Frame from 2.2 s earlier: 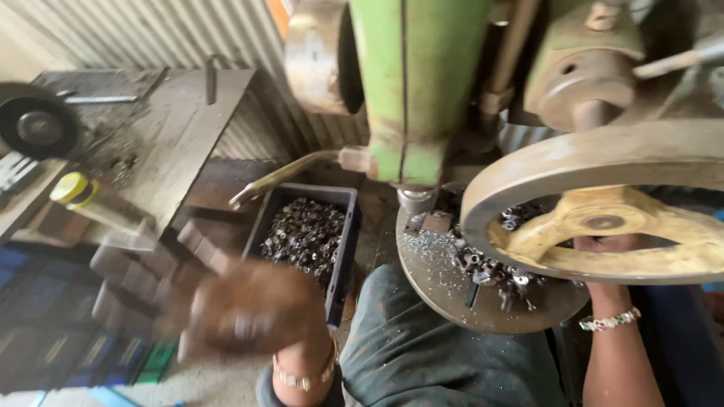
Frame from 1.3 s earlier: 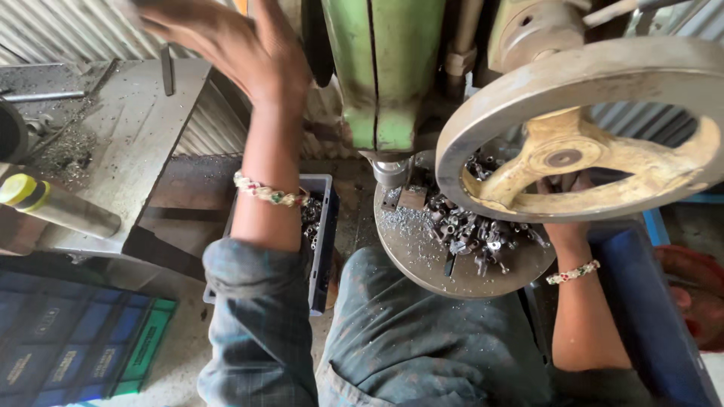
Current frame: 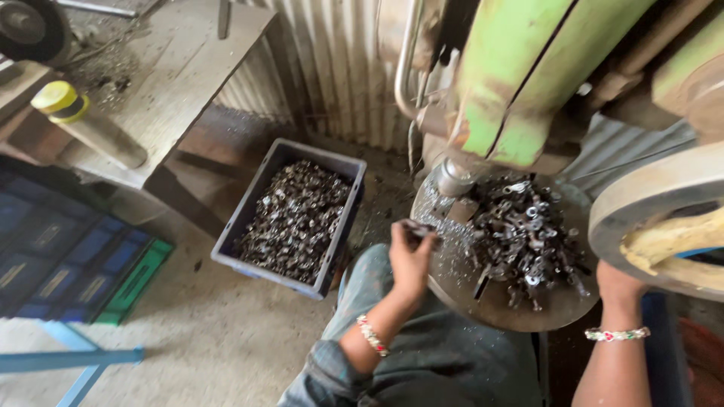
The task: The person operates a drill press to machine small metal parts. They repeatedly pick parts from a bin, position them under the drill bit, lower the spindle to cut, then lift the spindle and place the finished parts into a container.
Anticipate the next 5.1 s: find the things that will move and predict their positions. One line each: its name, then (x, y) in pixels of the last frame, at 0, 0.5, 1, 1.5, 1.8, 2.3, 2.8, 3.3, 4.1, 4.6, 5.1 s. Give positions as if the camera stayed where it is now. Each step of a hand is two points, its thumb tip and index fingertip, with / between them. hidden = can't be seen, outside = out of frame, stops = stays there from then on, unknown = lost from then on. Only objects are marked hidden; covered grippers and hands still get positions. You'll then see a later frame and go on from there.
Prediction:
drill press feed lever: hidden (689, 171) (686, 180) (674, 194) (651, 155) (688, 177) (638, 246) (638, 235) (641, 237) (672, 197) (655, 158)
small dark metal part: (420, 231) (417, 198) (426, 194) (423, 190) (425, 192) (427, 193) (423, 190) (423, 183) (419, 193) (431, 196) (438, 189)
left hand: (433, 231)/(419, 221) (423, 204)/(417, 187) (420, 196)/(425, 184) (427, 192)/(430, 189) (427, 194)/(430, 192) (423, 189)/(424, 184) (422, 178)/(422, 171) (418, 163)/(420, 160) (428, 173)/(420, 180) (436, 189)/(435, 201) (443, 179)/(446, 189)
right hand: (614, 227)/(653, 209) (602, 229)/(627, 205) (603, 227)/(622, 215) (628, 188)/(637, 195) (667, 123)/(660, 121) (642, 218)/(636, 212) (614, 233)/(638, 222) (610, 225)/(635, 217) (611, 226)/(642, 208) (627, 185)/(636, 199) (640, 140)/(636, 149)

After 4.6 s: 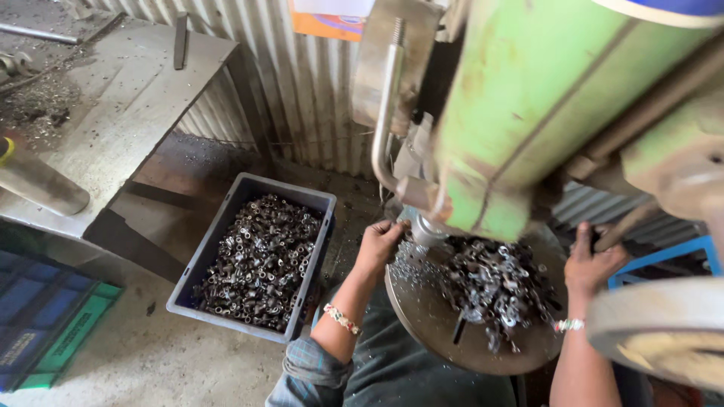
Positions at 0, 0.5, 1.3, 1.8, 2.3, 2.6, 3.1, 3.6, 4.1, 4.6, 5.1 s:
drill press feed lever: (622, 228) (605, 191) (601, 280) (614, 268) (606, 277) (660, 222) (658, 236) (630, 183) (663, 230) (645, 215) (628, 201)
small dark metal part: hidden hidden hidden (431, 270) (400, 229) (404, 224) (414, 233) (414, 231) (396, 223) (404, 229) (412, 228)
left hand: (407, 222)/(405, 234) (413, 213)/(416, 222) (443, 301)/(455, 286) (426, 277)/(426, 264) (397, 231)/(397, 224) (400, 222)/(401, 218) (411, 229)/(417, 227) (412, 226)/(416, 222) (402, 212)/(400, 225) (405, 214)/(400, 230) (414, 218)/(418, 227)
right hand: (583, 217)/(591, 229) (591, 175)/(588, 182) (576, 273)/(599, 280) (576, 268)/(597, 275) (576, 264)/(607, 267) (583, 262)/(603, 273) (597, 233)/(609, 245) (587, 162)/(599, 172) (588, 256)/(605, 250) (584, 258)/(606, 251) (593, 171)/(611, 180)

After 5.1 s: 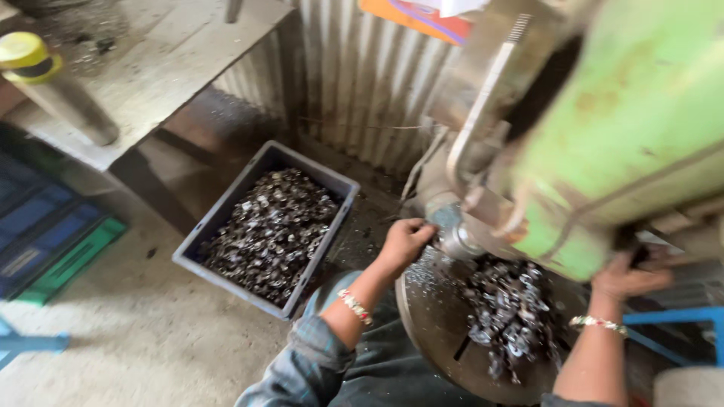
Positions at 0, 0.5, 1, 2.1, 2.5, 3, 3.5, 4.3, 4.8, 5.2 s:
drill press feed lever: (662, 258) (631, 298) (623, 324) (631, 322) (634, 324) (679, 242) (644, 313) (674, 289) (656, 303) (641, 314)
small dark metal part: (431, 235) (405, 219) hidden hidden hidden hidden hidden hidden hidden hidden
small dark metal part: hidden hidden (427, 273) (420, 240) (429, 233) (435, 237) (413, 221) (428, 237) (435, 241) (308, 199)
left hand: (436, 226)/(437, 235) (389, 199)/(395, 210) (433, 275)/(432, 268) (424, 245)/(416, 234) (430, 232)/(433, 226) (437, 229)/(441, 228) (414, 210)/(411, 216) (436, 222)/(430, 232) (447, 219)/(440, 228) (340, 208)/(328, 218)
right hand: (633, 220)/(648, 233) (611, 279)/(615, 285) (595, 302)/(619, 304) (599, 300)/(621, 307) (605, 299)/(625, 307) (645, 202)/(650, 219) (611, 290)/(620, 299) (612, 282)/(619, 296) (618, 205)/(635, 207) (605, 298)/(617, 305)

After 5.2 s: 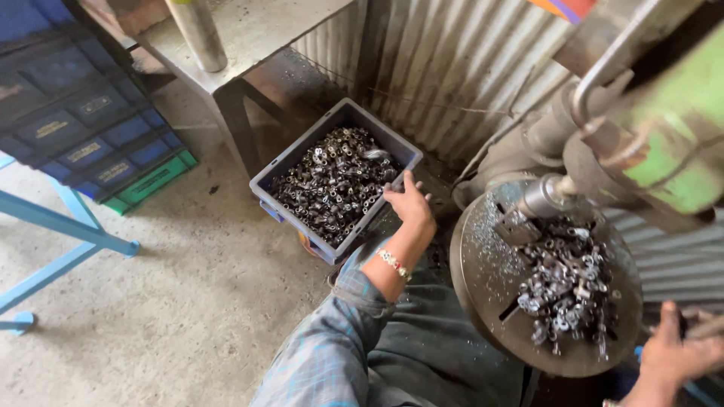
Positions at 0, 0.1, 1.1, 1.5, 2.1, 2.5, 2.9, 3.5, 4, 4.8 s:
drill press feed lever: (704, 329) (709, 324) (698, 321) (713, 329) outside outside outside (712, 337) outside outside
small dark metal part: hidden hidden hidden (467, 231) (498, 209) (506, 210) (503, 216) (481, 195) (482, 205) (497, 222)
left hand: (407, 169)/(392, 177) (422, 178)/(407, 178) (517, 285)/(519, 278) (484, 230)/(475, 227) (505, 214)/(502, 203) (506, 205)/(508, 204) (506, 208)/(506, 207) (487, 179)/(473, 195) (494, 189)/(483, 193) (504, 210)/(491, 223)
right hand: (664, 307)/(677, 316) (663, 304)/(676, 314) (659, 299)/(678, 307) (667, 302)/(685, 315) (675, 306)/(689, 321) (703, 286)/(701, 300) outside (682, 315)/(680, 322) (675, 311)/(680, 323) (689, 309)/(687, 314)

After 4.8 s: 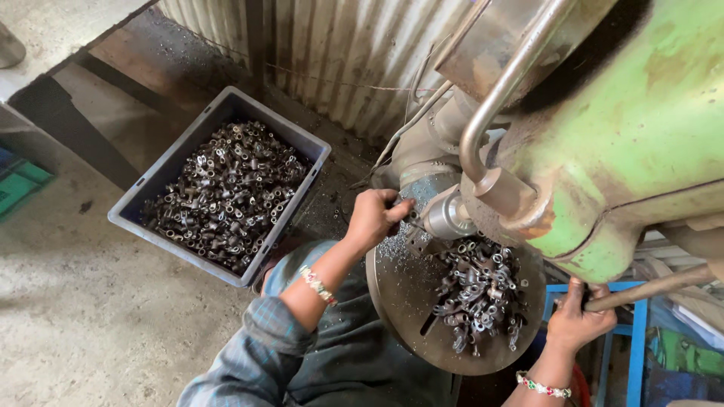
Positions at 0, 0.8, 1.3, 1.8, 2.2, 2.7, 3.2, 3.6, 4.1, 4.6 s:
drill press feed lever: (650, 288) (607, 249) (588, 294) (577, 268) (590, 252) (581, 257) (565, 279) (573, 289) (579, 297) (647, 262)
small dark metal part: (407, 217) (416, 210) (311, 143) hidden hidden hidden hidden hidden hidden hidden
small dark metal part: hidden hidden hidden hidden hidden hidden hidden (380, 230) (399, 203) (404, 193)
left hand: (413, 204)/(402, 218) (420, 193)/(413, 201) (297, 150)/(316, 148) (290, 282)/(297, 272) (294, 307)/(300, 299) (399, 347)/(394, 333) (447, 328)/(448, 302) (399, 235)/(389, 229) (400, 208)/(398, 196) (406, 195)/(408, 191)
right hand: (576, 276)/(575, 279) (592, 228)/(592, 233) (557, 285)/(571, 292) (541, 258)/(561, 260) (545, 255)/(565, 270) (537, 259)/(563, 268) (542, 268)/(553, 273) (548, 272)/(564, 294) (555, 276)/(569, 293) (557, 278)/(583, 289)

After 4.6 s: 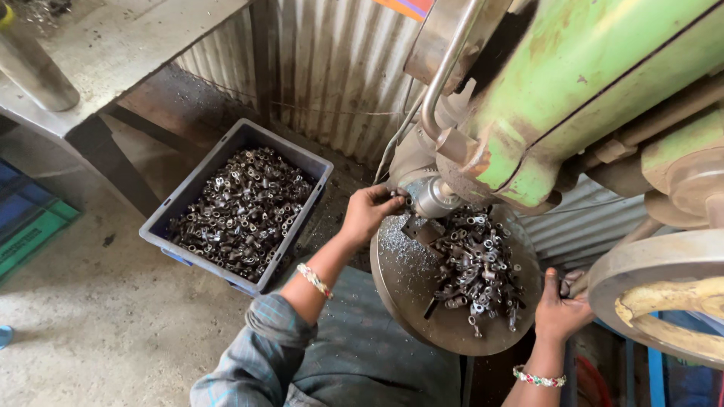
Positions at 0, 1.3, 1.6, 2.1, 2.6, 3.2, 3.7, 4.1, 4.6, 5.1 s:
drill press feed lever: (628, 244) (583, 285) (577, 287) (593, 267) (609, 248) (574, 246) (576, 277) (617, 224) (569, 276) (571, 282)
small dark metal part: (399, 199) (385, 192) (391, 199) (398, 202) (399, 213) (397, 203) hidden hidden hidden hidden
small dark metal part: hidden hidden hidden hidden hidden hidden hidden hidden (408, 240) (388, 205)
left hand: (401, 200)/(403, 197) (381, 174)/(377, 190) (397, 184)/(391, 201) (402, 193)/(397, 198) (407, 203)/(405, 215) (391, 182)/(395, 191) (386, 231)/(386, 229) (421, 251)/(415, 240) (423, 249)/(414, 241) (388, 198)/(387, 195)
right hand: (550, 269)/(575, 276) (560, 269)/(561, 277) (558, 268)/(568, 269) (556, 265)/(582, 267) (562, 231)/(567, 250) (559, 232)/(564, 234) (547, 257)/(564, 269) (543, 256)/(566, 254) (545, 260)/(556, 269) (551, 260)/(575, 265)

